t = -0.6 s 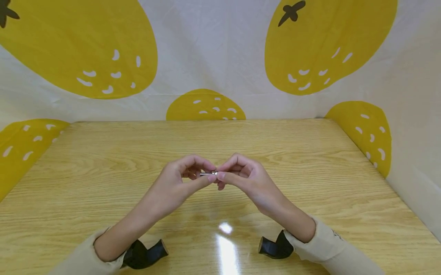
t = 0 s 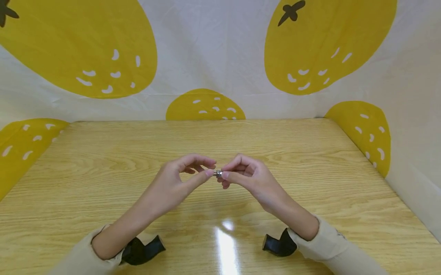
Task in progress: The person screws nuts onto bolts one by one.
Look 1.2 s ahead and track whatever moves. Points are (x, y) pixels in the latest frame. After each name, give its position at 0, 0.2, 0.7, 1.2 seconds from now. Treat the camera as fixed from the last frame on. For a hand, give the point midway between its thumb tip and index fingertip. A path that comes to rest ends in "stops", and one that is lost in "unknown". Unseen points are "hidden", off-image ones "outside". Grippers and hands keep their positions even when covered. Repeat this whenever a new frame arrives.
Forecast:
silver bolt with nut: (216, 173) (224, 171) (251, 166) (252, 171)
left hand: (213, 171) (209, 166) (198, 165) (195, 167)
right hand: (222, 175) (231, 171) (255, 167) (254, 172)

